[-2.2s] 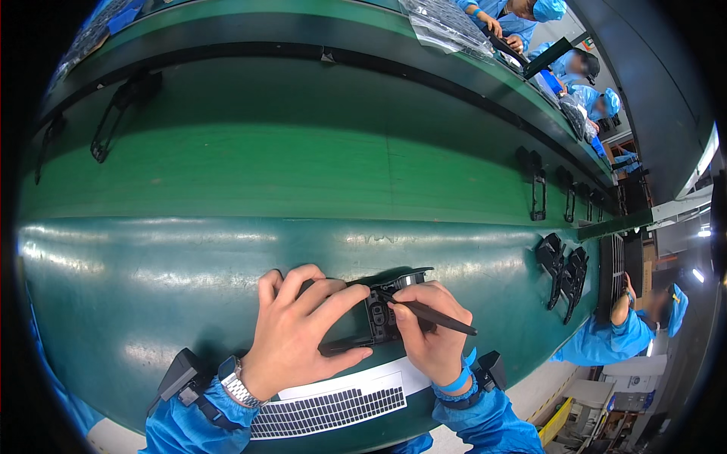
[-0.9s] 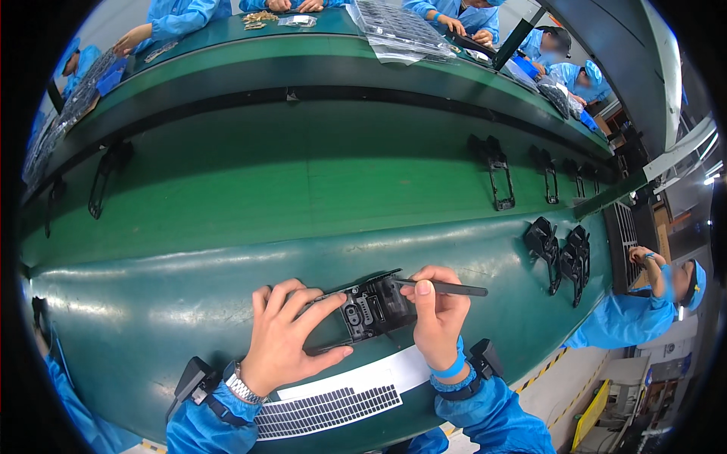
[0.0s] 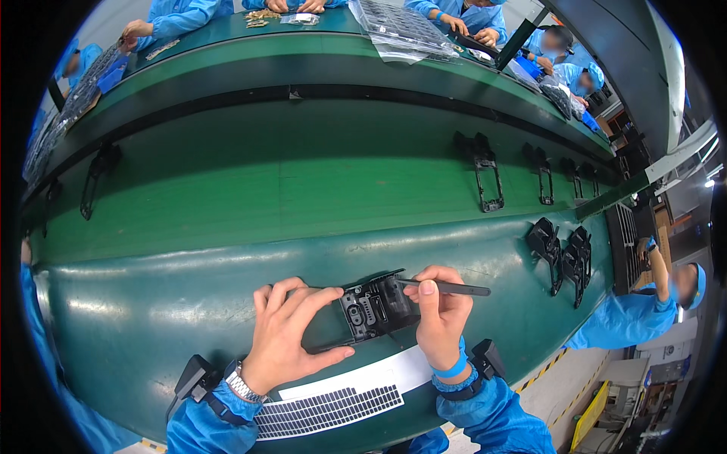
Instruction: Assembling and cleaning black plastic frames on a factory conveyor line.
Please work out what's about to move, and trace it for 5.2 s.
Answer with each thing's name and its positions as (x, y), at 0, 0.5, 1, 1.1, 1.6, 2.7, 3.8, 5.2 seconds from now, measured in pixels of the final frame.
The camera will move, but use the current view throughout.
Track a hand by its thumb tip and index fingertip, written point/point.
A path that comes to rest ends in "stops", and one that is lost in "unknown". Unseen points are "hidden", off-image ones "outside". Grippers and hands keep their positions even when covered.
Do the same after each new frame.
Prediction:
black tweezers: (445, 287) (444, 288) (475, 284) (492, 284) (479, 276) (415, 407) (396, 407) (417, 315)
black plastic frame: (353, 313) (353, 314) (348, 310) (338, 291) (277, 129) (102, 186) stops
black plastic frame: (484, 171) (484, 171) (484, 171) (484, 171) (484, 171) (356, 333) stops
left hand: (351, 351)/(341, 299) (350, 351)/(344, 301) (337, 347)/(339, 289) (325, 327)/(328, 263) (311, 145)/(300, 103) (345, 363)/(352, 303) (341, 389)/(355, 321) (359, 365)/(350, 304)
right hand: (422, 282)/(420, 274) (419, 282)/(417, 275) (455, 272)/(456, 262) (472, 268)/(475, 259) (466, 257)/(468, 250) (378, 408)/(371, 395) (371, 404)/(373, 396) (374, 317)/(379, 307)

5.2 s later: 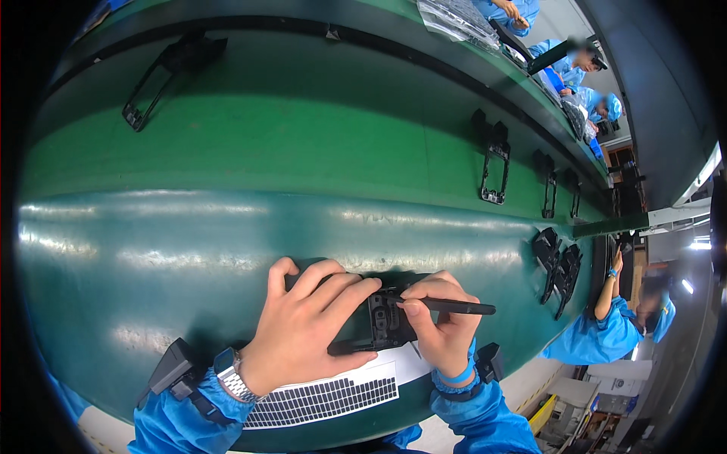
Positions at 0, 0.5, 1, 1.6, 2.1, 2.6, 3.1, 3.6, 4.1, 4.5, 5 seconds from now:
black tweezers: (445, 305) (447, 302) (446, 302) (443, 301) (443, 301) (444, 302) (446, 303) (506, 289) (495, 266) (491, 265) (408, 398)
black plastic frame: (369, 318) (371, 315) (374, 315) (377, 315) (378, 319) (380, 320) (381, 320) (389, 318) (261, 77) (162, 109) (162, 109)
black plastic frame: (494, 159) (494, 159) (494, 159) (494, 159) (494, 159) (494, 159) (494, 159) (494, 159) (494, 159) (321, 112) (345, 287)

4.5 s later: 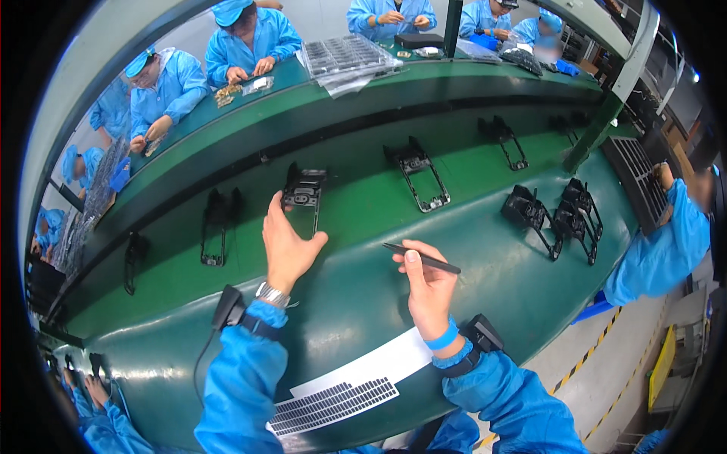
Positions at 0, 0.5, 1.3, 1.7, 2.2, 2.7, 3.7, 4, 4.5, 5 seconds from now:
black tweezers: (424, 258) (391, 391) (399, 386) (412, 376) (397, 298) (393, 300) (397, 298) (415, 273) (444, 253) (423, 253)
black plastic frame: (302, 204) (329, 333) (340, 330) (343, 330) (344, 334) (347, 334) (355, 336) (356, 333) (228, 219) (211, 228)
black plastic frame: (419, 175) (419, 175) (419, 175) (419, 175) (419, 175) (419, 175) (419, 175) (419, 175) (419, 175) (285, 206)
left hand: (315, 236)/(276, 195) (340, 367)/(335, 304) (355, 377)/(347, 304) (356, 377)/(349, 302) (355, 363)/(344, 314) (356, 363)/(347, 315) (354, 364)/(350, 324) (350, 362)/(348, 319) (245, 231)/(211, 212) (307, 224)/(260, 194)
right hand: (405, 253)/(404, 242) (368, 397)/(368, 389) (383, 391)/(381, 381) (388, 385)/(390, 373) (372, 311)/(373, 300) (368, 312)/(370, 303) (370, 310)/(373, 301) (404, 270)/(404, 267) (431, 245)/(427, 244) (413, 247)/(411, 247)

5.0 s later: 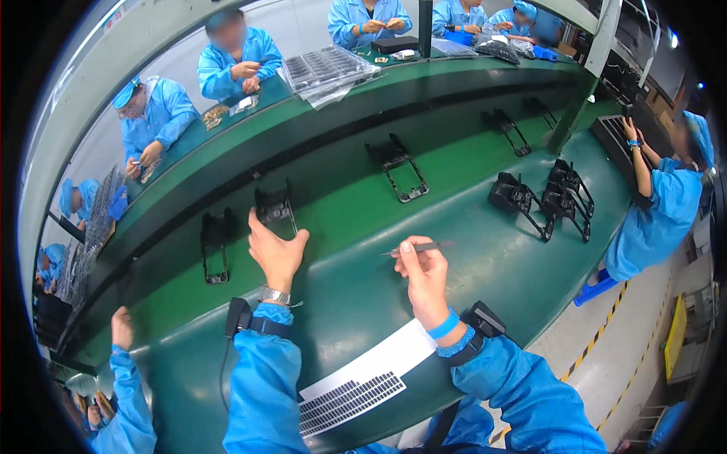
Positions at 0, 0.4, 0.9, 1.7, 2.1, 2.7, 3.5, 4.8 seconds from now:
black tweezers: (413, 249) (396, 356) (412, 376) (408, 350) (389, 280) (388, 284) (387, 286) (444, 231)
black plastic frame: (277, 217) (338, 313) (360, 322) (357, 320) (349, 327) (352, 326) (350, 326) (213, 229)
left hand: (302, 234)/(255, 210) (344, 343)/(328, 294) (367, 372)/(344, 301) (366, 370)/(346, 301) (360, 355)/(342, 309) (360, 357)/(343, 310) (359, 357)/(353, 312) (237, 251)/(202, 230)
right hand: (402, 244)/(401, 244) (374, 367)/(377, 358) (391, 385)/(390, 375) (394, 360)/(394, 347) (369, 293)/(371, 283) (368, 296)/(370, 288) (365, 298)/(368, 290) (448, 224)/(436, 226)

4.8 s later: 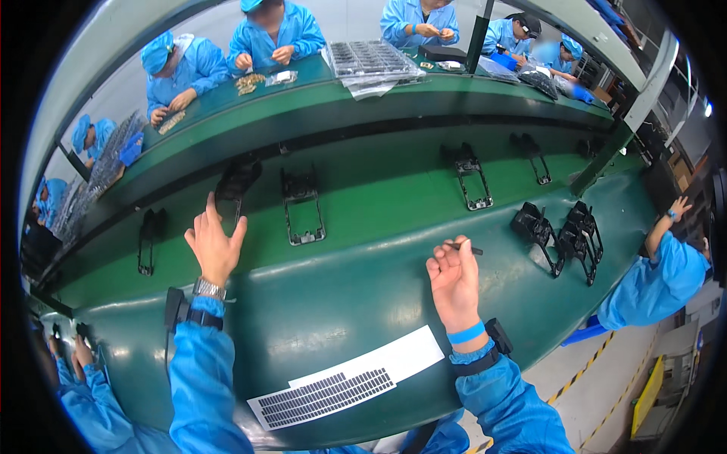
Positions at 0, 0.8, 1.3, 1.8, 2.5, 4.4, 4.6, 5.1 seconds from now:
black tweezers: (466, 247) (450, 258) (401, 295) (399, 297) (400, 299) (457, 264) (451, 305) (384, 375)
black plastic frame: (233, 195) (163, 233) stops
black plastic frame: (301, 205) (328, 259) (343, 333) (343, 333) (356, 337) (237, 197) stops
black plastic frame: (469, 177) (469, 177) (469, 177) (469, 177) (469, 177) (363, 224) (355, 275) (360, 324)
left hand: (246, 223)/(213, 193) (332, 287)/(317, 236) (356, 363)/(348, 309) (359, 364)/(349, 312) (360, 367)/(352, 320) (348, 256)/(336, 205) (333, 313)/(327, 256) (340, 374)/(343, 302)
right hand: (471, 242)/(459, 241) (452, 253)/(443, 253) (373, 307)/(376, 298) (373, 310)/(376, 300) (372, 313)/(374, 301) (444, 257)/(440, 246) (420, 309)/(423, 292) (361, 382)/(360, 370)

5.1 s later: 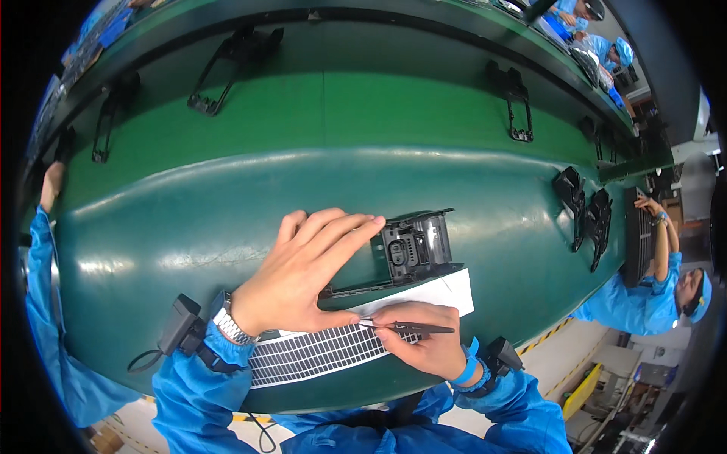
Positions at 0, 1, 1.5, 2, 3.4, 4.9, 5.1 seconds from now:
black tweezers: (409, 327) (416, 331) (478, 307) (459, 217) (464, 213) (510, 183) (519, 201)
black plastic frame: (386, 254) (402, 256) (391, 256) (387, 259) (389, 256) (248, 63) (248, 63)
black plastic frame: (515, 102) (515, 102) (515, 102) (515, 102) (515, 102) (420, 50) (486, 127)
left hand: (349, 319)/(377, 221) (354, 315)/(388, 221) (366, 311)/(389, 212) (383, 295)/(387, 223) (382, 299)/(386, 239) (381, 90)/(335, 37) (367, 177)/(378, 87)
right hand: (377, 334)/(377, 317) (383, 335)/(383, 322) (447, 315)/(455, 295) (419, 224)/(424, 213) (428, 219)/(431, 210) (511, 172)/(496, 167) (506, 187)/(504, 182)

